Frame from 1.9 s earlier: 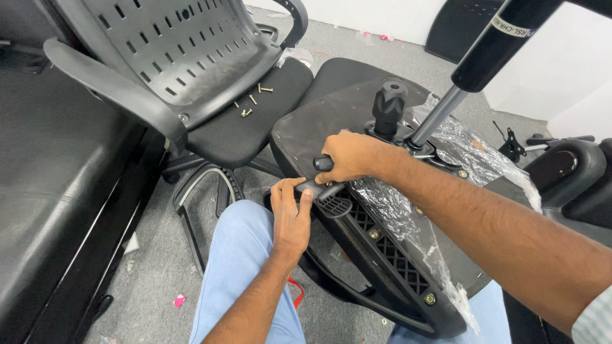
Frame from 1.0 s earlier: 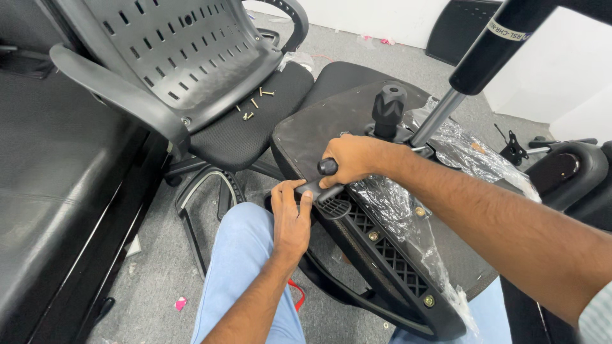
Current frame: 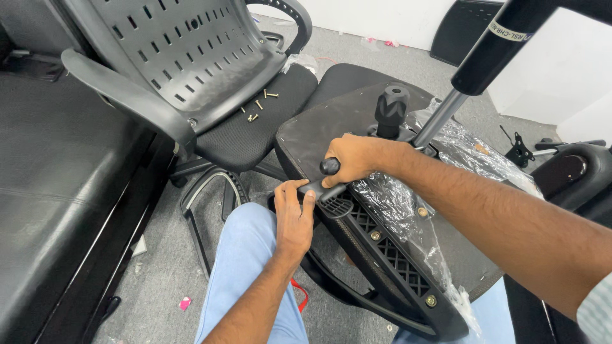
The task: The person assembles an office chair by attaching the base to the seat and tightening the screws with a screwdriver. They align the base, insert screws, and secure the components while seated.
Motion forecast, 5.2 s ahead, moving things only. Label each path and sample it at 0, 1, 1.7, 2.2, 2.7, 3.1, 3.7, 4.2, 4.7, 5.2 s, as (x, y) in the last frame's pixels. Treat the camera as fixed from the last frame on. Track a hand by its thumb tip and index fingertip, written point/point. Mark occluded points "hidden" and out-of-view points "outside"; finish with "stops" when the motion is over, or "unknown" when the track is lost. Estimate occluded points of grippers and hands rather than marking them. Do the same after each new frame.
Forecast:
black-handled screwdriver: (331, 166) (332, 166) (330, 166) (326, 165) (372, 138) (539, 265) (521, 277) (521, 254) (516, 234) (484, 177)
black office chair seat with wheeled base: (408, 164) (408, 164) (409, 164) (408, 164) (407, 167) (398, 166) (403, 168) (396, 166) (385, 172) (369, 171)
brass screw: hidden hidden hidden hidden (355, 150) (500, 216) (497, 232) (492, 211) (477, 198) (453, 152)
left hand: (312, 193)/(306, 181) (310, 192)/(305, 182) (310, 193)/(304, 183) (310, 193)/(304, 183) (313, 187)/(301, 182) (301, 146)/(262, 146) (305, 136)/(278, 132) (298, 157)/(261, 151) (287, 190)/(239, 191) (294, 232)/(242, 251)
right hand: (328, 187)/(343, 179) (330, 190)/(345, 175) (327, 189)/(341, 177) (332, 184)/(333, 179) (367, 158)/(365, 152) (502, 225)/(503, 233) (495, 240)/(490, 242) (491, 219)/(489, 226) (480, 204)/(482, 214) (453, 159)/(467, 169)

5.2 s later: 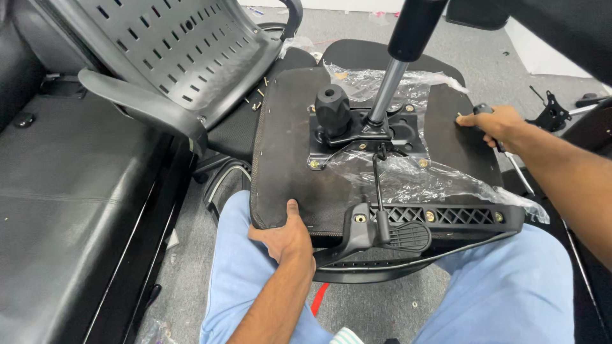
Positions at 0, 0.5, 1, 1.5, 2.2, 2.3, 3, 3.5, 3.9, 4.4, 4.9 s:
black-handled screwdriver: (494, 137) (463, 132) (454, 145) (483, 208) (439, 233) (436, 235) (426, 237) (417, 236) (410, 231) (404, 226) (402, 227)
black office chair seat with wheeled base: (369, 141) (371, 144) (382, 154) (388, 154) (389, 153) (385, 152) (386, 156) (383, 154) stops
brass screw: (460, 115) (442, 135) (430, 151) (448, 213) (411, 233) (410, 233) (407, 233) hidden hidden hidden hidden
left hand: (296, 204)/(252, 226) (314, 224)/(272, 249) (338, 251)/(298, 270) (378, 226)/(384, 217) (407, 235)/(405, 229) (405, 235)/(403, 229) (414, 250)/(408, 219) (409, 247)/(400, 216) (401, 256)/(398, 213) stops
right hand: (460, 122)/(477, 131) (445, 143)/(454, 140) (429, 159)/(439, 148) (450, 219)/(454, 209) (414, 243)/(425, 229) (413, 243)/(419, 227) (415, 241)/(421, 237) (409, 242)/(414, 237) (403, 235)/(410, 231) (398, 234)/(406, 225) (400, 245)/(404, 219)

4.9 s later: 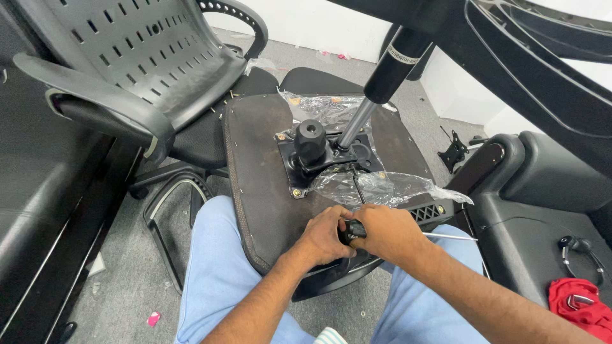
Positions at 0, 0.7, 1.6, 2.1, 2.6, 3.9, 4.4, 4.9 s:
black-handled screwdriver: (356, 230) (354, 233) (421, 207) (409, 213) (410, 210) (409, 221) (400, 208) (405, 210)
black office chair seat with wheeled base: (338, 163) (339, 163) (347, 164) (349, 165) (350, 164) (348, 165) (364, 170) (364, 170)
left hand: (353, 259)/(348, 218) (353, 257)/(347, 220) (353, 245)/(351, 224) (363, 239)/(361, 224) (361, 234)/(359, 228) (360, 234)/(362, 229) (394, 223)/(390, 206) (403, 221)/(395, 194)
right hand: (355, 246)/(357, 223) (356, 238)/(363, 231) (420, 224)/(428, 178) (407, 229)/(416, 194) (403, 226)/(418, 191) (398, 233)/(404, 201) (384, 215)/(406, 187) (391, 216)/(414, 189)

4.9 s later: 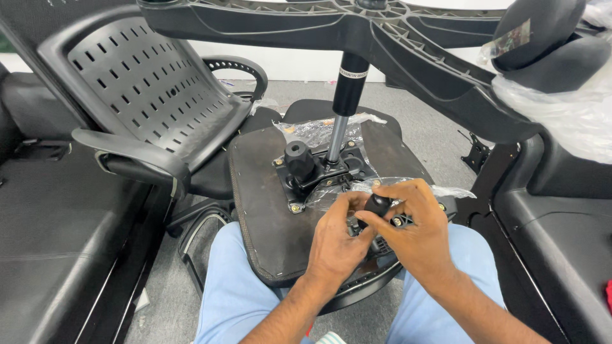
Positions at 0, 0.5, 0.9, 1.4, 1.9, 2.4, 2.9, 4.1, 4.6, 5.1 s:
black-handled screwdriver: (374, 209) (370, 208) (369, 205) (367, 205) (380, 212) (377, 198) (378, 194) (374, 196) (373, 195) (368, 194)
left hand: (375, 220)/(365, 197) (368, 223)/(363, 190) (369, 221)/(364, 196) (367, 220)/(362, 191) (365, 221)/(376, 187) (370, 212)/(365, 195) (368, 208)/(366, 191) (366, 217)/(364, 200) (364, 214)/(366, 195) (369, 215)/(361, 199)
right hand: (362, 217)/(377, 189) (367, 221)/(375, 194) (373, 219)/(382, 192) (370, 219)/(385, 192) (378, 224)/(390, 200) (373, 211)/(378, 179) (380, 206)/(376, 175) (371, 206)/(376, 175) (370, 202)/(377, 175) (364, 204)/(370, 174)

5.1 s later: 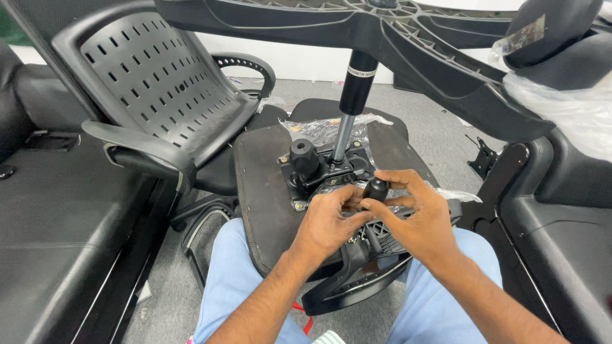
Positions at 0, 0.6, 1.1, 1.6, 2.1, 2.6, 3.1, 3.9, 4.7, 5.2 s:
left hand: (374, 214)/(366, 198) (375, 216)/(364, 196) (378, 218)/(372, 190) (374, 208)/(370, 182) (381, 208)/(368, 190) (380, 210)/(370, 181) (376, 206)/(363, 182) (376, 199)/(366, 183) (378, 199)/(370, 180) (379, 203)/(365, 176)
right hand: (369, 203)/(376, 174) (362, 205)/(382, 181) (369, 199)/(380, 175) (383, 201)/(381, 172) (374, 205)/(382, 178) (366, 202)/(384, 179) (370, 197)/(379, 173) (365, 198)/(381, 173) (370, 199)/(377, 170) (356, 199)/(371, 176)

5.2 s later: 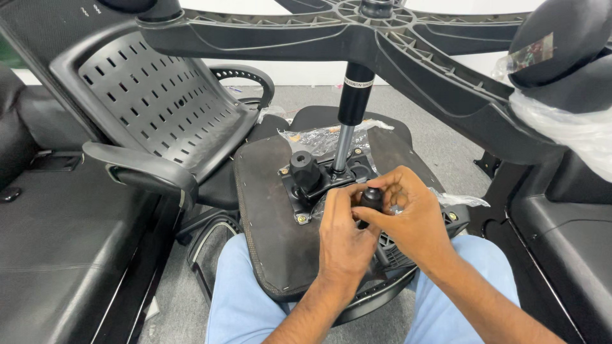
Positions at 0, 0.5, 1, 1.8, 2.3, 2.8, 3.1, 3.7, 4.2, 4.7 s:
left hand: (381, 215)/(365, 189) (371, 214)/(356, 175) (380, 215)/(371, 191) (379, 219)/(367, 185) (380, 223)/(366, 195) (374, 219)/(363, 190) (382, 220)/(372, 188) (383, 220)/(372, 192) (379, 219)/(364, 184) (376, 219)/(365, 186)
right hand: (357, 212)/(371, 187) (372, 210)/(364, 179) (362, 210)/(376, 182) (370, 217)/(375, 184) (362, 212)/(375, 187) (372, 211)/(373, 185) (373, 211)/(379, 186) (369, 214)/(381, 188) (373, 216)/(374, 187) (378, 217)/(370, 185)

